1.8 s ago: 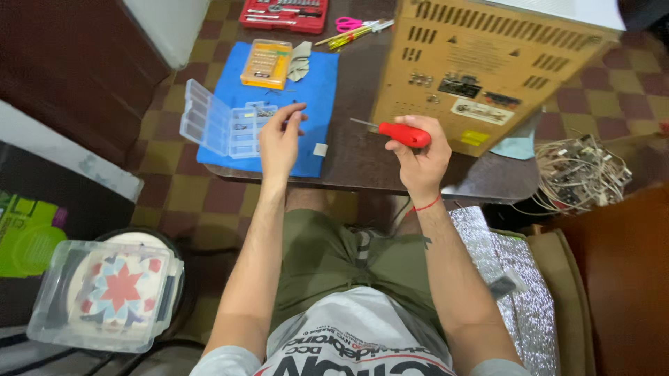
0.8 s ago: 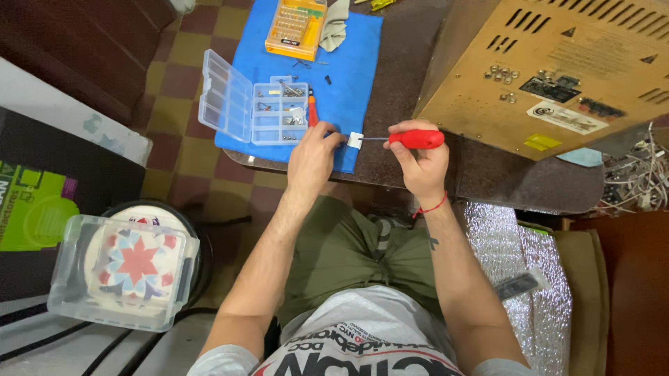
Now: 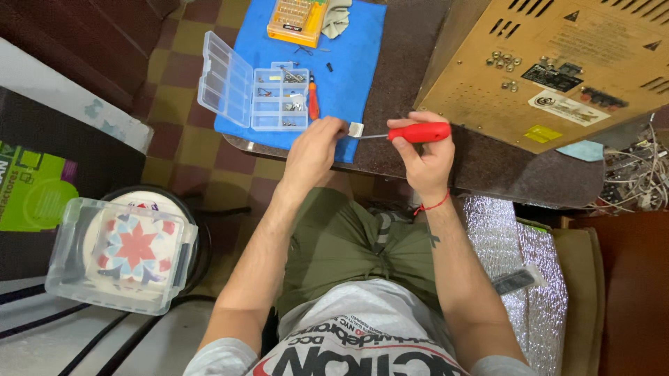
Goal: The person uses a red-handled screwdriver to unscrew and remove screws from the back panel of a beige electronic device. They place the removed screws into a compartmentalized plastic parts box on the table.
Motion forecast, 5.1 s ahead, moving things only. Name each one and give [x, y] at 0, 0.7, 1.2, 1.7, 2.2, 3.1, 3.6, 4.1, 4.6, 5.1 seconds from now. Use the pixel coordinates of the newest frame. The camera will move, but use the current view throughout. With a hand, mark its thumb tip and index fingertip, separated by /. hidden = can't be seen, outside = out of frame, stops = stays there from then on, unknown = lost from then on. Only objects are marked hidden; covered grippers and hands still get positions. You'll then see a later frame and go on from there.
red-handled screwdriver: [411, 133] [580, 190] [637, 214] outside [653, 242] [623, 227] [608, 215] [620, 223] [627, 230] [627, 231]
small metal screw: hidden [464, 145] [522, 154] [573, 142] [612, 139] [611, 124] [614, 126] [606, 121] [604, 123] [590, 116]
left hand: [336, 134]/[344, 135] [458, 144]/[464, 140] [514, 153]/[523, 152] [572, 140]/[578, 136] [612, 141]/[605, 122] [604, 132]/[605, 118] [604, 137]/[608, 130] [598, 121]/[601, 122] [601, 120]/[601, 122] [587, 117]/[590, 116]
right hand: [396, 136]/[413, 116] [568, 190]/[633, 183] [635, 214]/outside [663, 218]/outside [625, 225]/[664, 247] [604, 212]/[629, 232] [594, 198]/[616, 213] [605, 206]/[625, 222] [610, 211]/[632, 227] [612, 213]/[633, 229]

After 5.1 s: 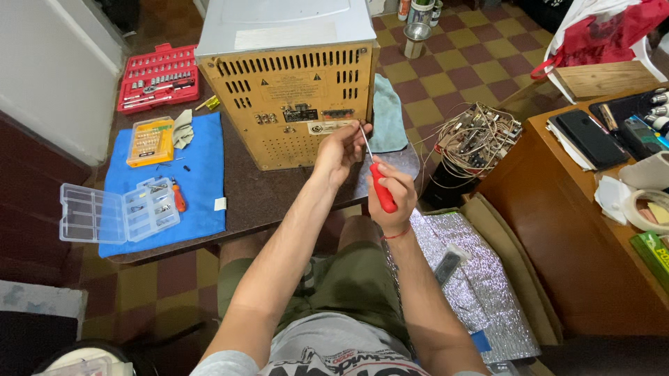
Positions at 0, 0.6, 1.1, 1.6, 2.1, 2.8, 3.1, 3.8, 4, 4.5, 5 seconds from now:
right hand: [367, 177]/[378, 181] [364, 176]/[371, 181] [368, 178]/[377, 182] [371, 177]/[381, 181] [364, 174]/[379, 181] [366, 172]/[382, 181] [364, 182]/[381, 178] [369, 192]/[372, 188] [370, 186]/[378, 183] [372, 183]/[383, 179] [374, 181]/[384, 179]

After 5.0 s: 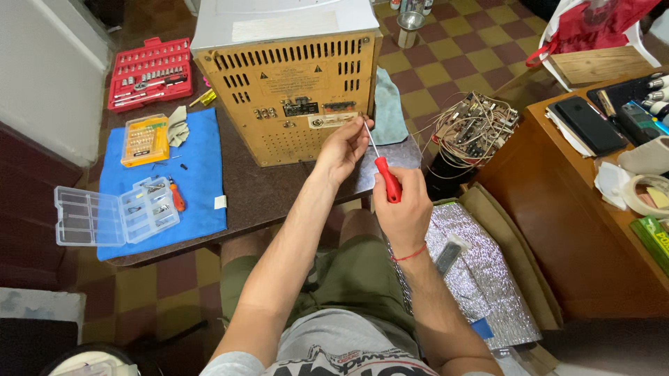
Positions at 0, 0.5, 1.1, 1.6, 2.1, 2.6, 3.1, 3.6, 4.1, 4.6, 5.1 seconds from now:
red-handled screwdriver: [386, 174] [384, 176] [386, 173] [384, 174] [373, 178] [370, 180] [369, 179] [374, 181] [377, 179] [373, 183] [378, 180]
right hand: [378, 173]/[388, 171] [378, 180]/[384, 173] [380, 173]/[387, 172] [378, 172]/[386, 165] [370, 187]/[369, 177] [349, 184]/[370, 168] [360, 183]/[368, 179] [358, 184]/[369, 175] [366, 180]/[382, 179] [364, 180]/[366, 172] [367, 174]/[372, 168]

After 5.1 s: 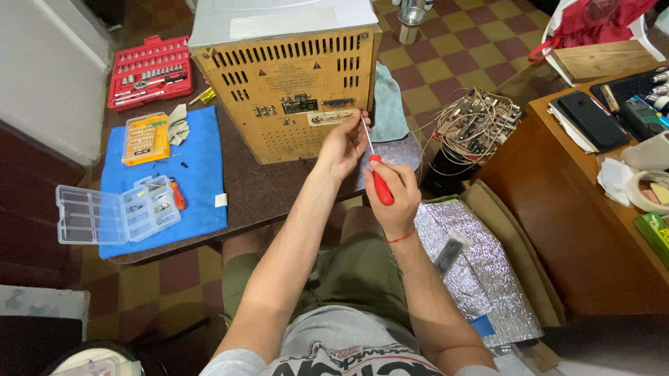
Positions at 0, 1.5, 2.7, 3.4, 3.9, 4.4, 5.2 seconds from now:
red-handled screwdriver: [378, 175] [378, 175] [377, 174] [381, 173] [388, 178] [401, 166] [408, 157]
left hand: [356, 111]/[365, 112] [356, 110]/[364, 112] [361, 108]/[367, 110] [357, 113]/[367, 111] [356, 119]/[364, 119] [354, 123]/[353, 120] [361, 126]/[361, 120]
right hand: [368, 170]/[372, 163] [369, 167]/[372, 162] [365, 172]/[382, 166] [365, 171]/[377, 159] [375, 173]/[382, 164] [395, 161]/[399, 147] [404, 152]/[402, 140]

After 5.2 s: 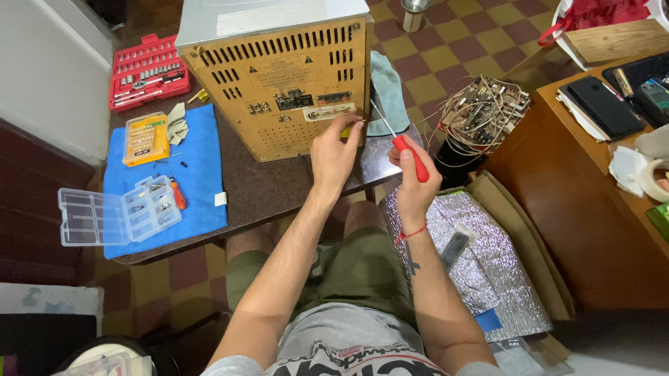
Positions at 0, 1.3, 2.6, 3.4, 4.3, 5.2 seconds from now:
red-handled screwdriver: [409, 155] [398, 165] [403, 168] [396, 162] [396, 162] [403, 162]
small metal screw: [363, 119] [355, 107] stops
left hand: [359, 124]/[360, 118] [354, 110]/[353, 111] stops
right hand: [405, 150]/[403, 137] [390, 158]/[395, 143] [396, 161]/[398, 147] [388, 156]/[390, 142] [387, 156]/[389, 143] [398, 157]/[400, 142]

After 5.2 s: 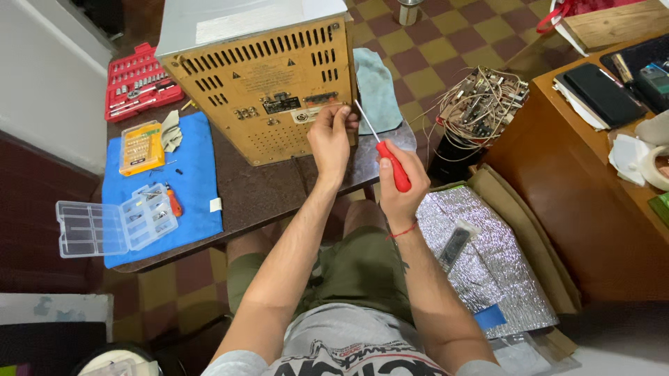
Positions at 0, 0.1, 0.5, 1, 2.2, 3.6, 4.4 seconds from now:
red-handled screwdriver: [391, 161] [392, 160] [391, 157] [393, 158] [391, 170] [374, 170] [380, 179]
small metal screw: [348, 107] [348, 106] hidden hidden [349, 110] [330, 115] [348, 109]
left hand: [343, 109]/[349, 110] [343, 109]/[350, 111] [341, 107]/[349, 110] [345, 106]/[351, 111] [346, 112]/[350, 113] [329, 122]/[330, 123] [344, 108]/[351, 112]
right hand: [385, 156]/[388, 141] [387, 155]/[389, 140] [384, 152]/[388, 137] [386, 152]/[388, 136] [383, 164]/[385, 151] [368, 167]/[364, 154] [375, 180]/[377, 160]

